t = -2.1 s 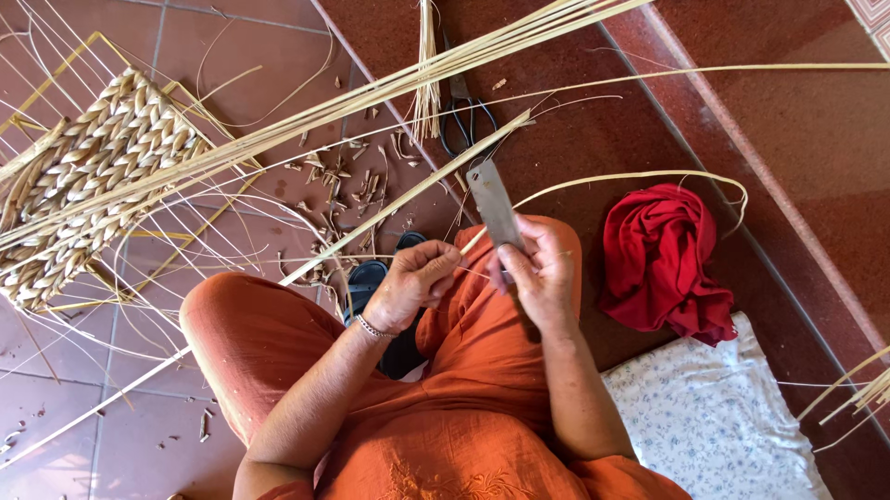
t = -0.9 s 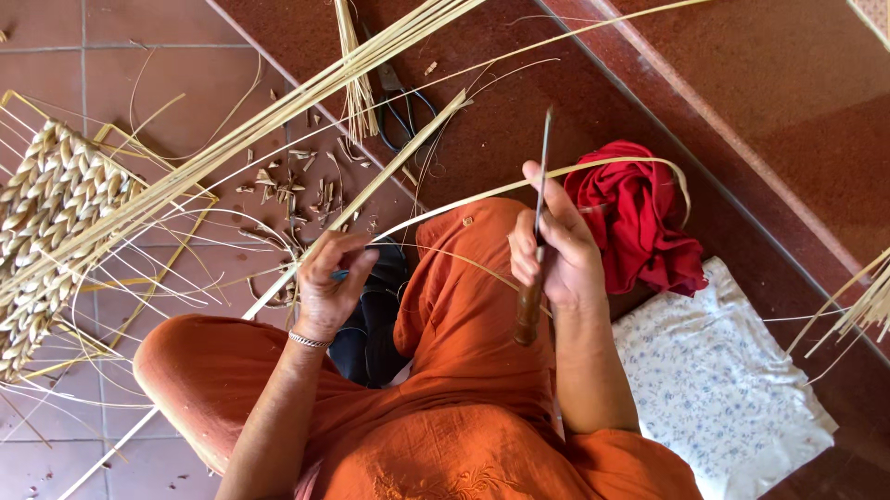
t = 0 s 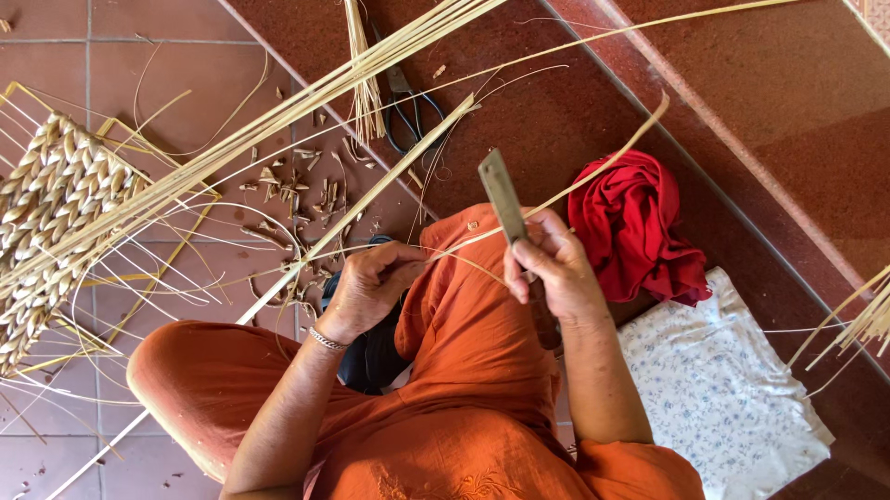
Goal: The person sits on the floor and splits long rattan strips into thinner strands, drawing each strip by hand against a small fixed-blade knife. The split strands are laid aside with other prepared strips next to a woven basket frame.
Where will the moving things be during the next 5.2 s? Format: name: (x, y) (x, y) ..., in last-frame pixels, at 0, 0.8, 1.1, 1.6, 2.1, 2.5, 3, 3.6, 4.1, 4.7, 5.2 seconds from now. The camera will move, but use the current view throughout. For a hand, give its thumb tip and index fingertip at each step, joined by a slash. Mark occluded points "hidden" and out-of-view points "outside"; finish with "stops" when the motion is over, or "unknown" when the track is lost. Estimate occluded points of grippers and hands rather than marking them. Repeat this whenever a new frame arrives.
wooden-handled knife: (517, 239) (558, 216) (505, 234) (604, 207) (487, 249) (603, 254) (652, 283) (618, 256) (533, 308) (507, 273) (653, 266)
long pale rattan strip: (542, 207) (550, 200) (548, 192) (494, 206) (552, 142) (599, 221) (521, 184) (532, 209) (548, 214) (553, 216) (530, 207)
thin pale rattan strand: hidden hidden hidden hidden hidden hidden (536, 278) (547, 240) (519, 259) stops
left hand: (418, 266)/(422, 258) (390, 264)/(394, 246) (426, 257)/(435, 248) (361, 249)/(369, 244) (441, 237)/(440, 226) (432, 243)/(439, 228) (398, 192)/(401, 191) (399, 249)/(399, 241) (426, 262)/(430, 253) (432, 270)/(435, 261) (368, 241)/(369, 236)
right hand: (517, 244)/(510, 222) (556, 218)/(561, 202) (505, 238)/(505, 221) (614, 200)/(621, 181) (494, 255)/(480, 206) (614, 258)/(597, 205) (659, 292)/(649, 238) (623, 251)/(623, 214) (540, 319)/(545, 252) (507, 284)/(509, 236) (689, 242)/(721, 210)

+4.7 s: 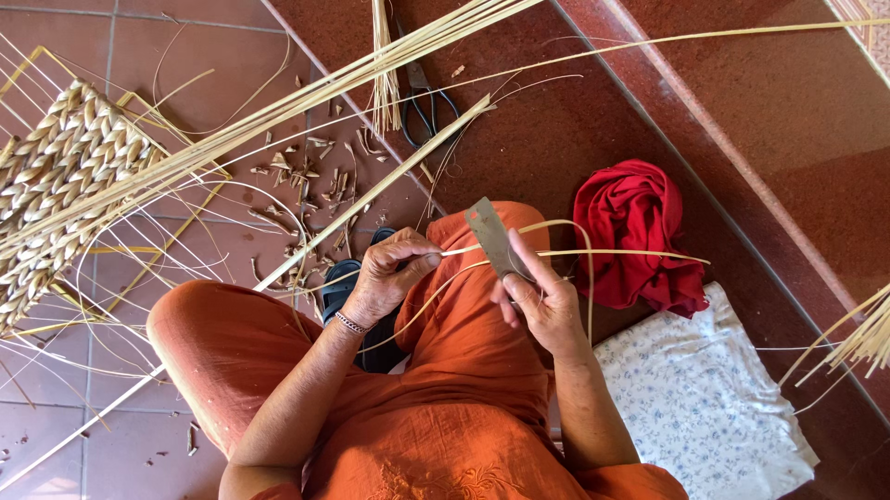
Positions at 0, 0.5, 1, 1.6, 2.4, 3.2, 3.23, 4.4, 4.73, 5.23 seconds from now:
wooden-handled knife: (510, 269) (653, 274) (785, 297) (825, 341) (833, 363) (555, 277) (556, 275) (726, 282) (804, 314) (852, 369)
long pale rattan strip: (556, 222) (535, 212) (539, 224) (557, 208) (536, 255) (580, 197) (582, 201) (529, 206) (453, 200) (384, 201)
left hand: (437, 262)/(440, 253) (376, 229)/(378, 224) (231, 161)/(238, 167) (271, 147)/(233, 101) (559, 260)/(547, 258) (424, 245)/(428, 240) (421, 250)/(424, 244) (341, 207)/(343, 196) (207, 141)/(216, 152) (99, 118)/(109, 119)
right hand: (510, 280)/(515, 233) (689, 252)/(722, 224) (815, 294)/(860, 282) (874, 317)/(859, 324) (886, 361)/outside (568, 273)/(546, 212) (568, 269)/(546, 207) (750, 274)/(766, 233) (825, 308)/(858, 284) outside/(884, 348)

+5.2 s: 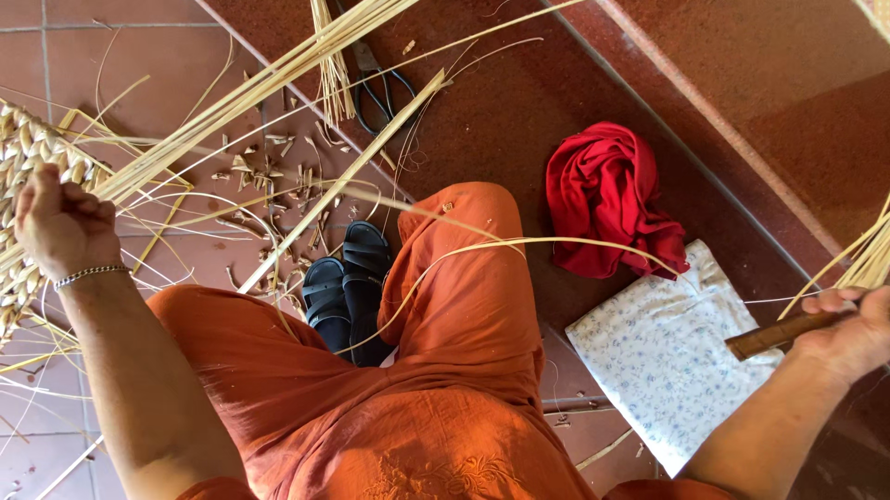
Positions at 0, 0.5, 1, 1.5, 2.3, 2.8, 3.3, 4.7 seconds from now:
wooden-handled knife: (841, 314) (706, 320) (619, 290) (635, 253) (641, 260) stops
long pale rattan strip: (355, 193) (412, 253) (498, 159) (470, 102) (538, 205) (515, 141) (511, 96) (573, 130)
thin pale rattan strand: (480, 246) (480, 246) (480, 246) (489, 245) (541, 235) (556, 152) (489, 106) (552, 142)
left hand: (27, 144)/(39, 144) (337, 190)/(316, 151) (382, 198)/(398, 199) (392, 217)/(397, 202) (469, 239)/(478, 233) (442, 242)/(449, 237) (384, 241)/(387, 234) (355, 222)/(363, 211)
right hand: outside/(873, 290) (700, 322)/(690, 284) (609, 284)/(612, 263) (637, 224)/(670, 219) (617, 230)/(600, 217) (488, 213)/(471, 193) (479, 126)/(463, 115) (818, 65)/(827, 66)

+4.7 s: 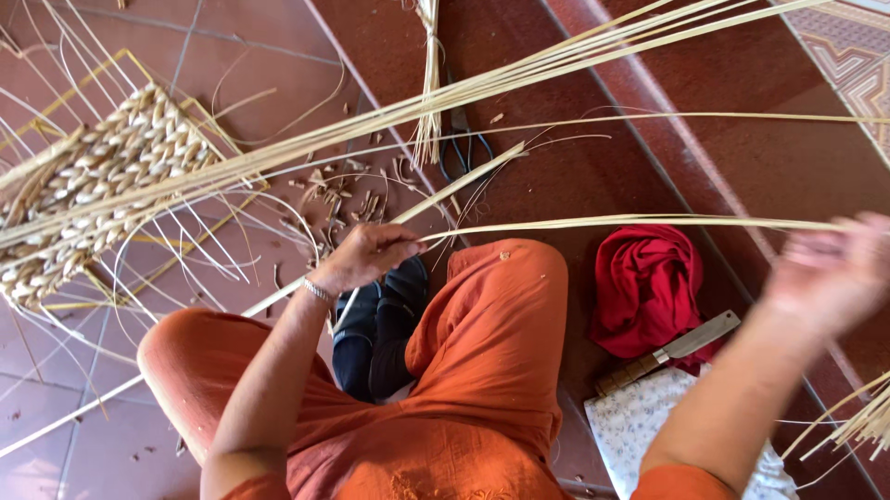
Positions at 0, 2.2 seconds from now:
long pale rattan strip: (626, 218) (613, 242)
thin pale rattan strand: (626, 222) (615, 263)
left hand: (417, 251)/(424, 243) (340, 240)/(343, 229)

